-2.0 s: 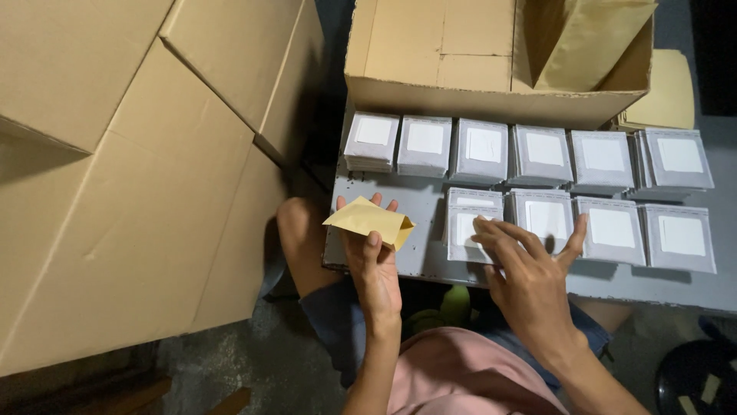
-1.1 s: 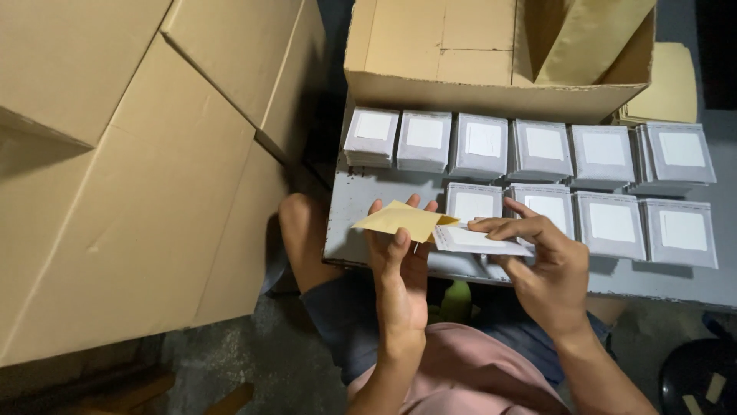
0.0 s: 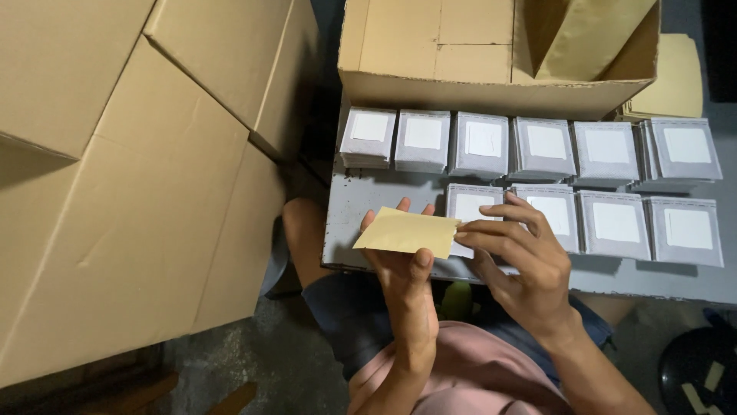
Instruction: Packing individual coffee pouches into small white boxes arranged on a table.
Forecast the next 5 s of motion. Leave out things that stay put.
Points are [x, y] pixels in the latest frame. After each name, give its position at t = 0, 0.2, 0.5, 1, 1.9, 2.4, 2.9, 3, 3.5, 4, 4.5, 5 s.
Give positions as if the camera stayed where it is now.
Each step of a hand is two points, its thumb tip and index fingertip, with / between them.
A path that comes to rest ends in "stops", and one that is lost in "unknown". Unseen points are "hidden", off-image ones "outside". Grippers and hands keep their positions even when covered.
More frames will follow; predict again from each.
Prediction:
kraft paper pouch: [408, 233] [408, 233] [410, 235] [408, 240] [447, 252] [457, 267] [535, 209] [558, 176] [636, 18] [599, 44] stops
white drip coffee sachet: [461, 243] [456, 246] [449, 248] [440, 252] hidden hidden hidden hidden hidden hidden hidden hidden
left hand: [423, 253]/[373, 214] [420, 253]/[374, 215] [425, 255]/[379, 218] [399, 258]/[383, 217] [417, 269]/[401, 233] [430, 254]/[426, 251] [511, 196]/[505, 195] [537, 170]/[537, 159] outside [590, 18]/[581, 12] [583, 24]/[576, 18] [561, 14]/[551, 15]
right hand: [469, 242]/[463, 238] [463, 246]/[458, 239] [458, 248]/[450, 239] [448, 257]/[455, 239] [479, 251]/[489, 217] [479, 258]/[476, 251] [587, 202]/[581, 189] [624, 178]/[613, 159] outside [673, 19]/[677, 7] [672, 16]/[682, 5] [694, 84]/outside

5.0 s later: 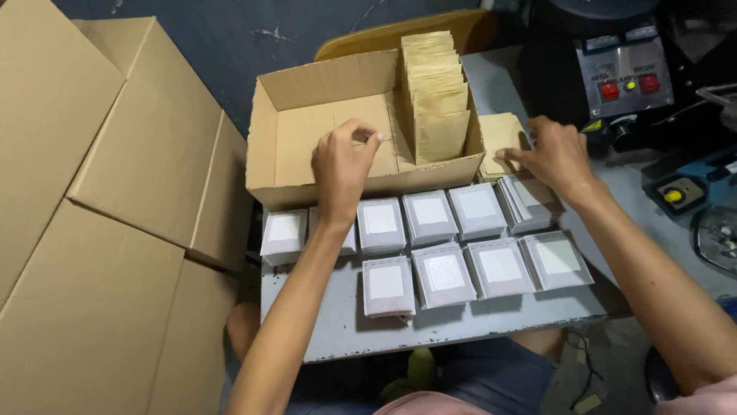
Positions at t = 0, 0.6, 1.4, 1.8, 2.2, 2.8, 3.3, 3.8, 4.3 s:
kraft paper pouch: [500, 141] [517, 126] [424, 278] [385, 292] [376, 298] [365, 297] [380, 293] [379, 295] [371, 301]
left hand: [378, 135]/[375, 135] [319, 284]/[319, 279] [394, 324]/[384, 331] [351, 312]/[352, 326] [333, 317]/[335, 321] [326, 315]/[327, 324] [342, 319]/[336, 318] [332, 312]/[328, 311] [318, 317]/[317, 315]
right hand: [506, 154]/[529, 129] [529, 138]/[546, 113] [430, 309]/[439, 287] [428, 289]/[430, 264] [420, 292]/[433, 265] [405, 295]/[404, 285] [410, 283]/[420, 276] [416, 307]/[412, 295] [411, 300]/[401, 295]

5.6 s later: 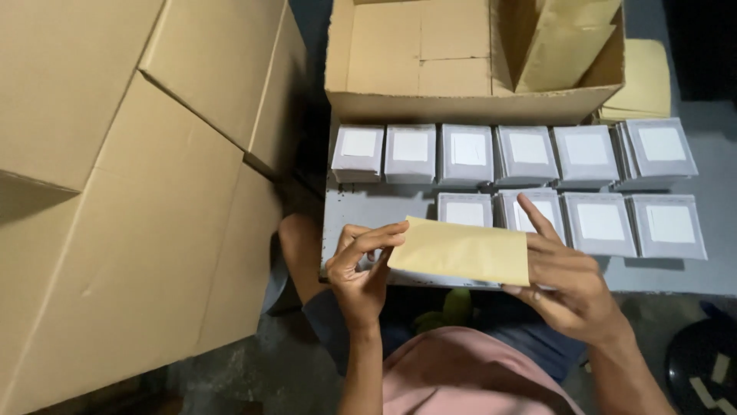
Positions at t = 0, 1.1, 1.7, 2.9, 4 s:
kraft paper pouch: [461, 252] [360, 227] [366, 229] [357, 208] [373, 203]
white drip coffee sachet: [464, 212] [464, 212] [457, 230] [441, 213] hidden
left hand: [404, 238]/[404, 237] [361, 227]/[322, 208] [361, 229]/[331, 215] [348, 210]/[319, 195] [373, 204]/[340, 186]
right hand: [505, 289]/[490, 272] [464, 243]/[460, 226] [456, 255]/[445, 238] [453, 223]/[450, 213] [433, 220]/[424, 198]

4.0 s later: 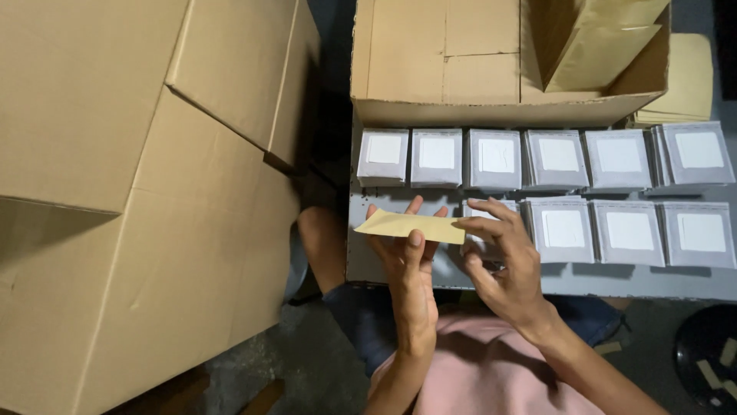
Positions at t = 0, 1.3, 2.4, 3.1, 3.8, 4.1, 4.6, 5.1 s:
kraft paper pouch: [412, 227] [444, 226] [467, 231] [461, 243] [513, 240] [541, 233] [591, 215] [674, 66]
left hand: [415, 233]/[376, 206] [410, 217]/[404, 201] [446, 246]/[436, 237] [451, 253]/[455, 253] [482, 274]/[470, 258] [504, 278]/[497, 259] [581, 198]/[574, 194] [672, 40]/[668, 27]
right hand: [471, 244]/[465, 224] [460, 262]/[454, 227] [499, 203]/[486, 216] [486, 240]/[499, 226] [535, 210]/[527, 215] [569, 196]/[560, 204] [613, 205]/[607, 191] outside

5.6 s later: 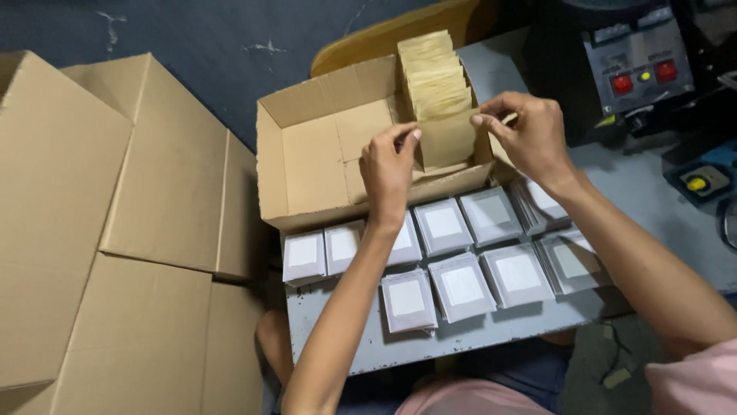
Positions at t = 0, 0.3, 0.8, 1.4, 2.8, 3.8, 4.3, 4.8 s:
kraft paper pouch: [502, 140] [502, 140] [502, 140] [509, 132] [404, 255] [392, 267] [386, 268] [396, 266]
left hand: [416, 133]/[418, 128] [414, 135]/[417, 125] [413, 141]/[415, 127] [394, 175]/[388, 158] [374, 271]/[352, 250] [370, 275]/[352, 262] [360, 273]/[349, 266] [360, 277]/[355, 280]
right hand: [477, 121]/[481, 112] [482, 122]/[480, 116] [495, 112]/[496, 96] [516, 154]/[538, 101] [449, 259]/[458, 227] [421, 275]/[434, 252] [414, 276]/[420, 247] [420, 265]/[423, 253]

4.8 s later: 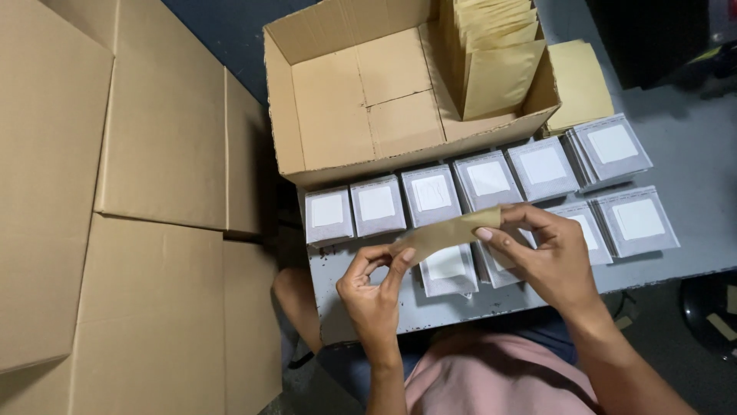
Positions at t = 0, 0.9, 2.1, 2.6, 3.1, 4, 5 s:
kraft paper pouch: [447, 234] [441, 253] [425, 276] [447, 252] [412, 282] [378, 282] [347, 284]
left hand: [410, 249]/[402, 251] [386, 254]/[386, 250] [357, 271]/[369, 263] [393, 262]/[386, 251] [409, 342]/[372, 230] [387, 318]/[323, 244] [358, 307]/[294, 268]
right hand: [482, 236]/[484, 221] [487, 254]/[465, 255] [466, 280]/[446, 265] [482, 281]/[476, 243] [428, 344]/[432, 319] [427, 324]/[423, 309] [468, 299]/[456, 276]

